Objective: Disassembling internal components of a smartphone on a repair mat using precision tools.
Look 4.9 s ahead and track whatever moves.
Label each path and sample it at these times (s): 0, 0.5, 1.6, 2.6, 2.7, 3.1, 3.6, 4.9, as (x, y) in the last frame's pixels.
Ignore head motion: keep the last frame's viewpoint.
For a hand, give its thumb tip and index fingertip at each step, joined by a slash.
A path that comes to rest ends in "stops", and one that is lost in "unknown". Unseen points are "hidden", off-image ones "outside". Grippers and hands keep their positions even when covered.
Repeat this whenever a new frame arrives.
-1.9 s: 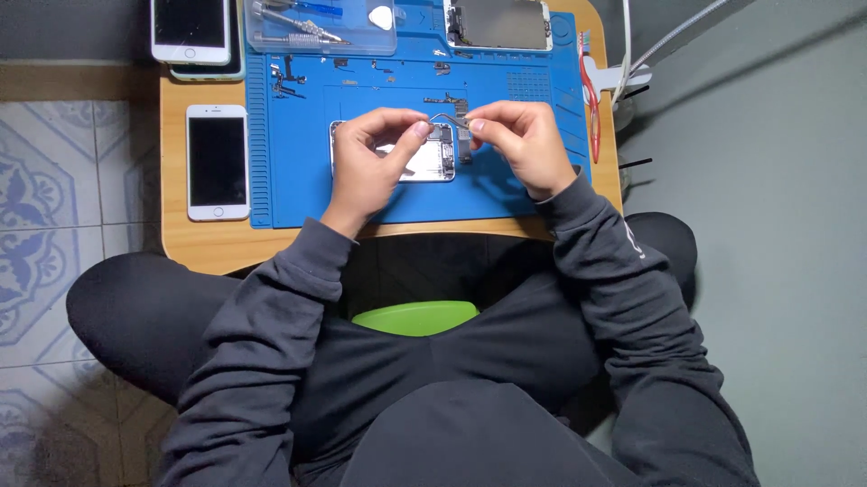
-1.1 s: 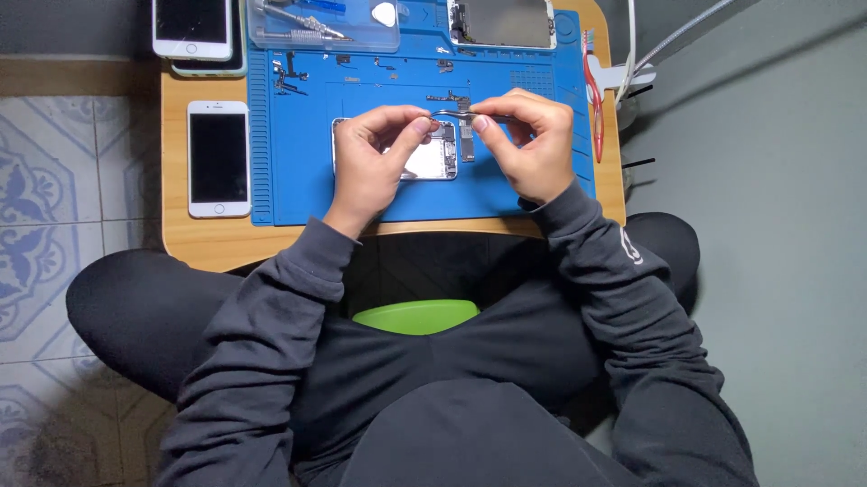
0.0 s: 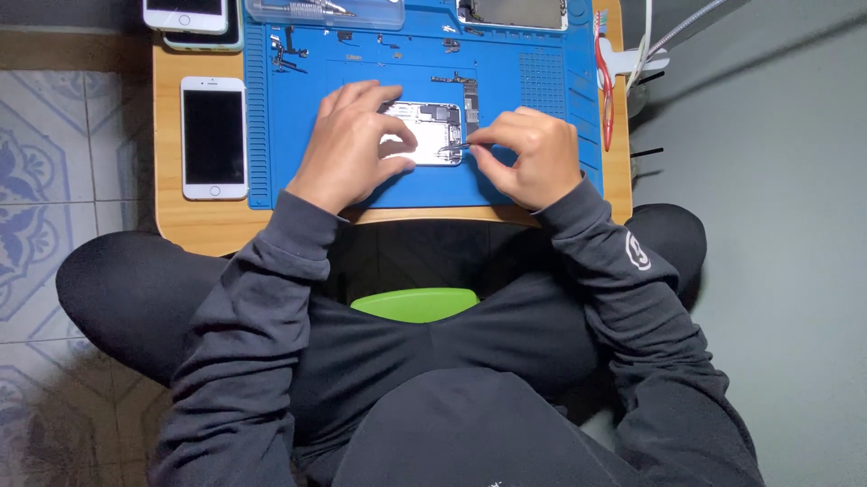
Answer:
open smartphone chassis: (397, 133) (397, 132) (395, 131) (384, 117) stops
curved metal tweezers: (485, 143) (485, 146) (496, 124) (484, 155) (482, 159) (477, 154) (469, 155) (470, 160)
left hand: (411, 166)/(410, 144) (414, 164)/(418, 147) (407, 150)/(420, 133) (412, 113)/(409, 124) (411, 113)/(411, 123) (413, 113)/(411, 121) (415, 117)/(411, 133) (415, 118)/(413, 122)
right hand: (472, 142)/(470, 142) (467, 150)/(467, 150) (494, 126)/(496, 122) (479, 145)/(463, 124) (463, 150)/(459, 133) (457, 141)/(452, 126) (452, 145)/(445, 139) (454, 147)/(448, 142)

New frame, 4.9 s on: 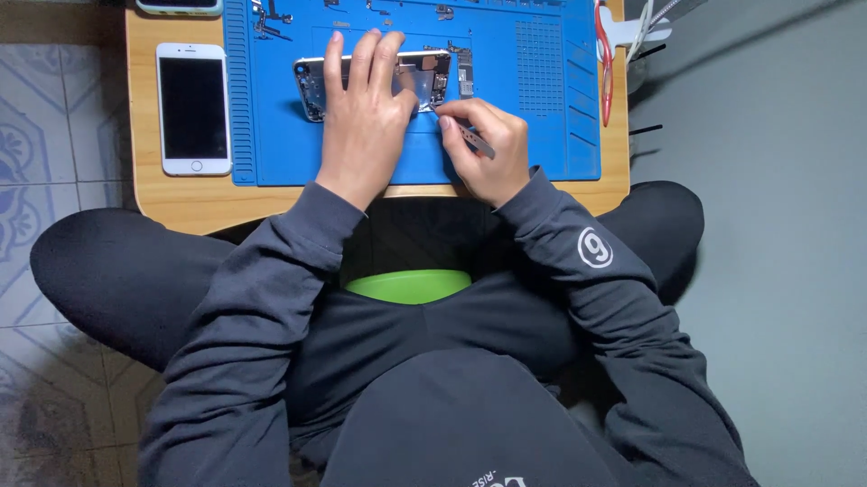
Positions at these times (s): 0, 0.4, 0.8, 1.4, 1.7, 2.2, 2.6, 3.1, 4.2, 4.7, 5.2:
curved metal tweezers: (463, 131) (556, 48) outside outside outside outside outside (522, 122) (496, 133) (475, 138) (474, 137)
right hand: (447, 117)/(441, 112) (523, 49)/(527, 25) outside outside outside outside outside (494, 114)/(496, 117) (472, 129)/(473, 125) (457, 135)/(457, 129) (456, 134)/(456, 128)

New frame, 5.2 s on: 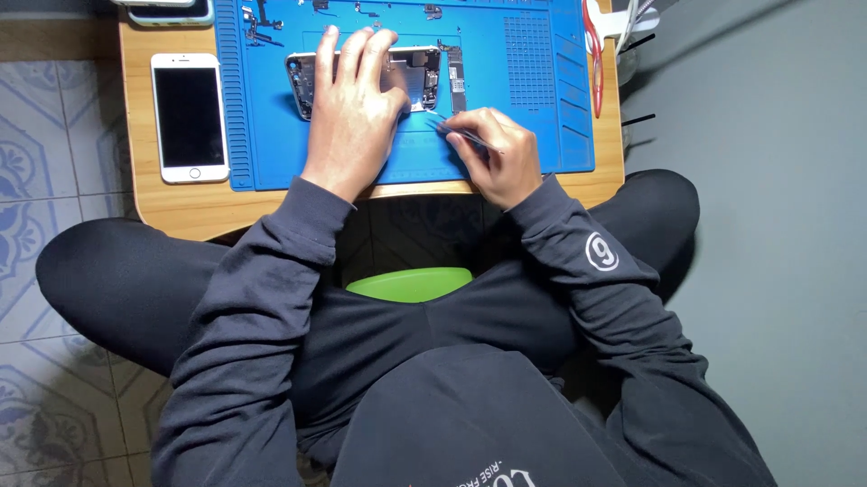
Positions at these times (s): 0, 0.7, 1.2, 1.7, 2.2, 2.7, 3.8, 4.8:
curved metal tweezers: (466, 135) (486, 130) (486, 129) (486, 130) (484, 130) (473, 128) (453, 122) (456, 122)
right hand: (449, 133)/(448, 127) (469, 127)/(466, 125) (466, 127)/(465, 126) (466, 128)/(464, 126) (465, 129)/(463, 126) (455, 126)/(454, 121) (436, 122)/(435, 116) (436, 122)/(435, 116)

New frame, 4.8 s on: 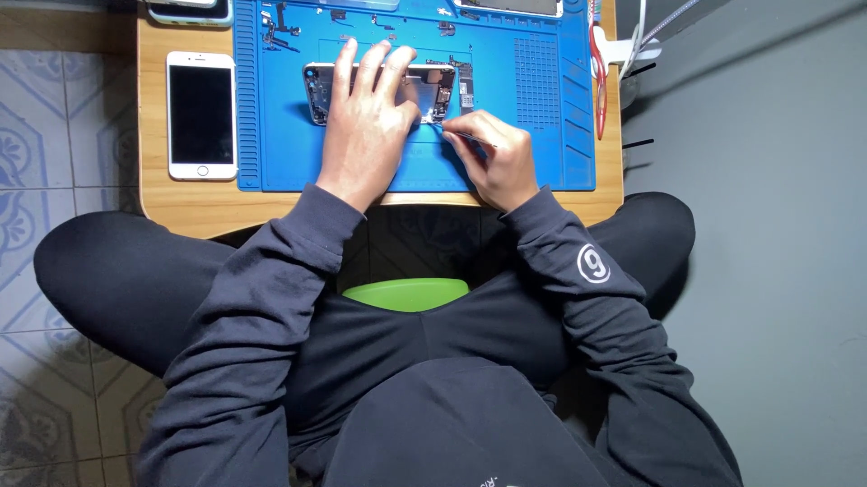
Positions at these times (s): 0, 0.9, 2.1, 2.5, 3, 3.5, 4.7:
curved metal tweezers: (465, 135) (568, 68) (557, 68) stops
blue precision screwdriver: hidden hidden hidden hidden outside outside (464, 113)
left hand: (413, 98)/(406, 113) (411, 98)/(407, 111) (412, 100)/(406, 110) (412, 96)/(407, 102) (408, 99)/(408, 101) (400, 106)/(410, 93) (417, 110)/(409, 106)
right hand: (445, 134)/(444, 129) (568, 64)/(570, 42) (557, 78)/(560, 50) (559, 56)/(552, 60) outside outside (446, 113)/(457, 101)

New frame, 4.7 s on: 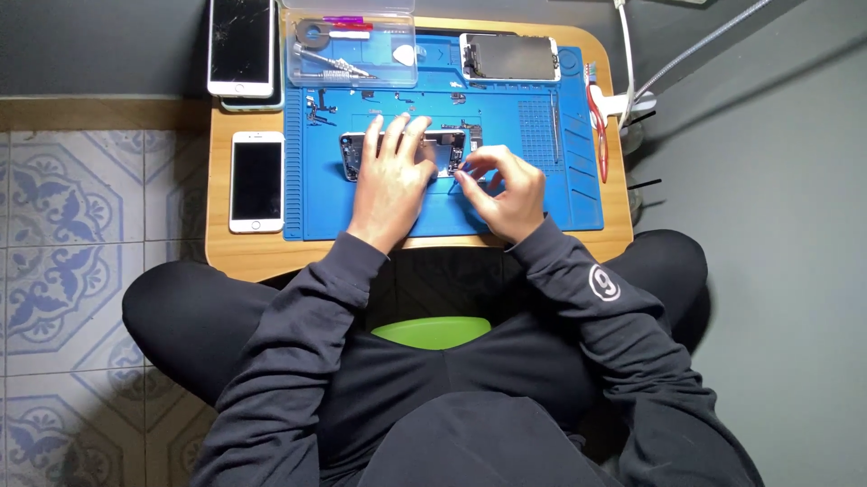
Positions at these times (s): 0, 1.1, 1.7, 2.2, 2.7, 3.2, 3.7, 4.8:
blue precision screwdriver: (473, 168) (462, 153) (462, 153) (467, 152) (467, 152) (468, 151) (467, 151) (460, 156)
right hand: (458, 168)/(467, 158) (450, 159)/(473, 142) (450, 160)/(471, 143) (455, 157)/(480, 141) (456, 154)/(483, 139) (457, 154)/(482, 139) (456, 154)/(482, 139) (449, 160)/(472, 145)

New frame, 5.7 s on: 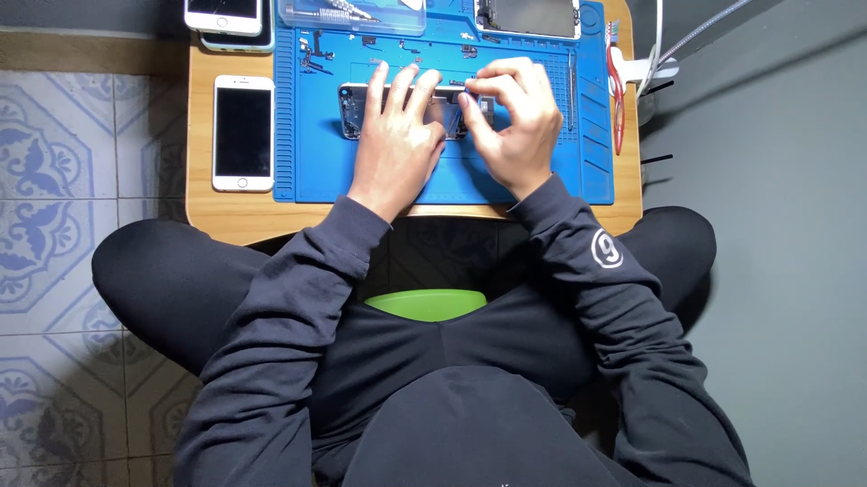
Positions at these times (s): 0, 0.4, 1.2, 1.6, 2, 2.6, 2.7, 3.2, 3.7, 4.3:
left hand: (444, 131)/(436, 117) (444, 135)/(434, 134) (443, 131)/(434, 134) (443, 131)/(434, 133) (444, 133)/(436, 133) (447, 126)/(439, 134) (447, 126)/(440, 134) (446, 127)/(439, 137) (446, 131)/(437, 133) (434, 118)/(431, 117)

